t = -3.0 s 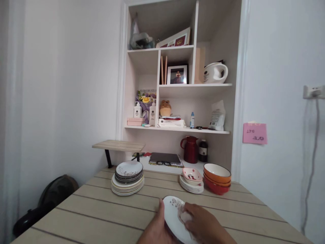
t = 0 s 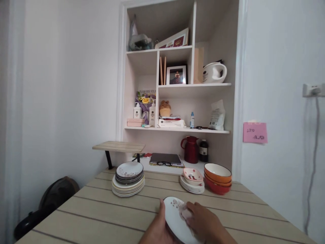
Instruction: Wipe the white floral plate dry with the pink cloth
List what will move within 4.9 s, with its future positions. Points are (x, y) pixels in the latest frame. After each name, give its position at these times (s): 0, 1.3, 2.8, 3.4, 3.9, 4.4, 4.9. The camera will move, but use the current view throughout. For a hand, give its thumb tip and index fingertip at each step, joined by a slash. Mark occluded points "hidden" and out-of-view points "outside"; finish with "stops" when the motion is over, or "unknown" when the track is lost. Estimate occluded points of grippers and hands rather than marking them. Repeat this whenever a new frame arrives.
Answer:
pink cloth: (185, 213) (173, 217) (175, 221) (186, 227) (182, 209) (175, 212) (178, 211)
left hand: (164, 199)/(186, 208) (164, 199)/(185, 208) (164, 200)/(184, 210) (165, 199)/(186, 210) (165, 199)/(184, 207) (170, 202)/(184, 209) (170, 203)/(184, 208)
right hand: (192, 223)/(186, 214) (177, 229)/(169, 216) (180, 232)/(170, 219) (193, 240)/(183, 228) (188, 219)/(181, 208) (179, 223)/(170, 207) (185, 223)/(176, 210)

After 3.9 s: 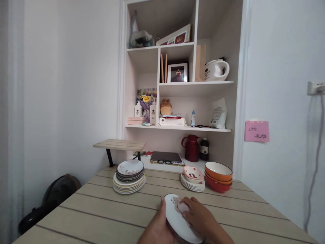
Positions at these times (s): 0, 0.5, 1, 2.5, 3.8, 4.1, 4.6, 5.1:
white floral plate: (183, 219) (181, 218) (182, 213) (181, 214) (184, 220) (185, 218) (179, 210) (174, 203)
pink cloth: (182, 207) (176, 209) (179, 208) (182, 200) (184, 210) (174, 203) (184, 199) (172, 218)
left hand: (166, 197)/(184, 205) (170, 199)/(184, 207) (171, 200)/(184, 206) (164, 196)/(183, 201) (165, 197)/(184, 207) (166, 197)/(183, 206) (166, 196)/(178, 200) (161, 194)/(174, 196)
right hand: (188, 216)/(181, 206) (180, 220)/(170, 205) (185, 220)/(176, 207) (188, 208)/(180, 199) (188, 217)/(181, 210) (175, 210)/(170, 199) (189, 207)/(181, 197) (178, 234)/(167, 213)

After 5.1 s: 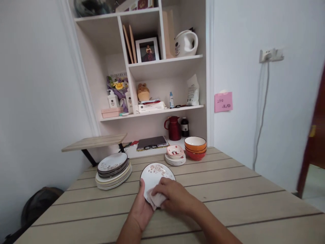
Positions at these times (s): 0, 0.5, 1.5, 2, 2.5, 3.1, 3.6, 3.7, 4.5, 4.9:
white floral plate: (158, 184) (167, 192) (159, 188) (163, 191) (166, 194) (161, 190) (158, 186) (164, 191) (157, 186) (164, 193)
pink cloth: (156, 198) (158, 181) (160, 194) (169, 182) (167, 175) (166, 176) (153, 194) (154, 190) (151, 190) (163, 176)
left hand: (145, 180)/(158, 177) (151, 181)/(162, 179) (148, 181)/(159, 179) (150, 183)/(161, 181) (150, 184)/(162, 181) (148, 183)/(160, 179) (145, 181)/(159, 178) (149, 181)/(162, 180) (145, 180)/(158, 178) (149, 182)/(162, 179)
right hand: (162, 209)/(152, 195) (159, 185)/(152, 176) (159, 188)/(152, 182) (168, 176)/(167, 169) (168, 179)/(164, 172) (168, 179)/(164, 172) (161, 198)/(151, 193) (160, 193)/(151, 187) (157, 194)/(149, 190) (167, 179)/(161, 173)

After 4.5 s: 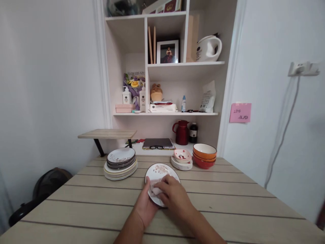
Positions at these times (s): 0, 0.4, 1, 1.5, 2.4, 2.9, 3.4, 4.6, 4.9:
white floral plate: (162, 185) (170, 193) (165, 188) (173, 201) (174, 202) (168, 191) (172, 198) (164, 186) (164, 187)
pink cloth: (156, 188) (169, 176) (159, 185) (165, 178) (164, 179) (172, 178) (164, 179) (170, 179) (159, 190)
left hand: (152, 177)/(164, 177) (156, 180)/(168, 180) (154, 178)/(167, 179) (159, 181)/(172, 185) (159, 181)/(173, 186) (154, 179)/(167, 180) (159, 181)/(171, 184) (151, 178)/(162, 176) (153, 178)/(166, 178)
right hand: (162, 193)/(155, 188) (173, 180)/(168, 173) (167, 191)/(159, 185) (171, 182)/(165, 175) (169, 183)/(163, 176) (177, 182)/(171, 176) (170, 184)/(162, 177) (176, 185)/(170, 179) (167, 197)/(157, 189)

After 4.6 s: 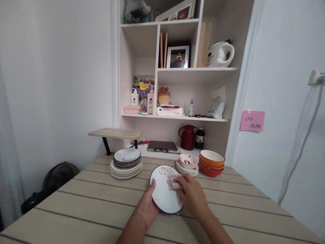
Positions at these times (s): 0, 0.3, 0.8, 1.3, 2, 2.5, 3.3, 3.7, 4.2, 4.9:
white floral plate: (168, 189) (168, 190) (172, 194) (172, 193) (160, 184) (172, 195) (172, 195) (162, 185) (171, 194) (172, 194)
pink cloth: (175, 183) (163, 193) (174, 184) (162, 194) (162, 197) (172, 181) (172, 181) (162, 193) (175, 179) (171, 180)
left hand: (155, 180)/(167, 180) (157, 180)/(170, 182) (157, 181)/(170, 182) (159, 180)/(172, 184) (152, 178)/(164, 178) (157, 180)/(170, 182) (158, 181)/(170, 182) (153, 179)/(164, 179) (157, 181)/(168, 181) (158, 181)/(170, 182)
right hand: (181, 190)/(174, 183) (171, 201)/(162, 192) (179, 188)/(173, 181) (168, 199)/(159, 192) (167, 203)/(159, 195) (176, 187)/(171, 178) (176, 188)/(170, 178) (168, 200)/(161, 193) (179, 186)/(173, 177) (175, 188)/(169, 179)

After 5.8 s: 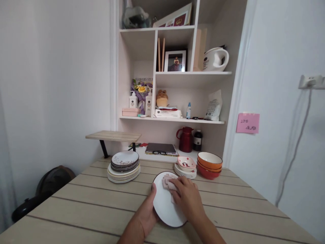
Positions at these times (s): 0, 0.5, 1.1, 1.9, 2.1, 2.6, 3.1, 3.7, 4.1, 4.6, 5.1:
white floral plate: (171, 199) (159, 188) (167, 196) (173, 204) (172, 203) (169, 199) (171, 200) (170, 192) (172, 190) (164, 200) (172, 190)
pink cloth: (170, 184) (162, 201) (174, 184) (170, 184) (170, 185) (169, 194) (170, 200) (168, 194) (172, 194) (176, 203) (176, 202)
left hand: (155, 184)/(168, 185) (149, 180)/(162, 181) (153, 184)/(165, 184) (158, 186)/(172, 190) (157, 184)/(172, 189) (156, 183)/(171, 186) (156, 183)/(170, 185) (154, 184)/(148, 172) (167, 199)/(171, 184) (172, 207)/(178, 199) (168, 206)/(177, 198)
right hand: (174, 191)/(169, 182) (166, 208)/(160, 203) (177, 189)/(173, 182) (172, 190)/(167, 182) (174, 189)/(169, 181) (174, 187)/(175, 170) (182, 179)/(170, 184) (179, 184)/(171, 184) (185, 179)/(171, 179) (176, 181)/(165, 187) (185, 180)/(171, 181)

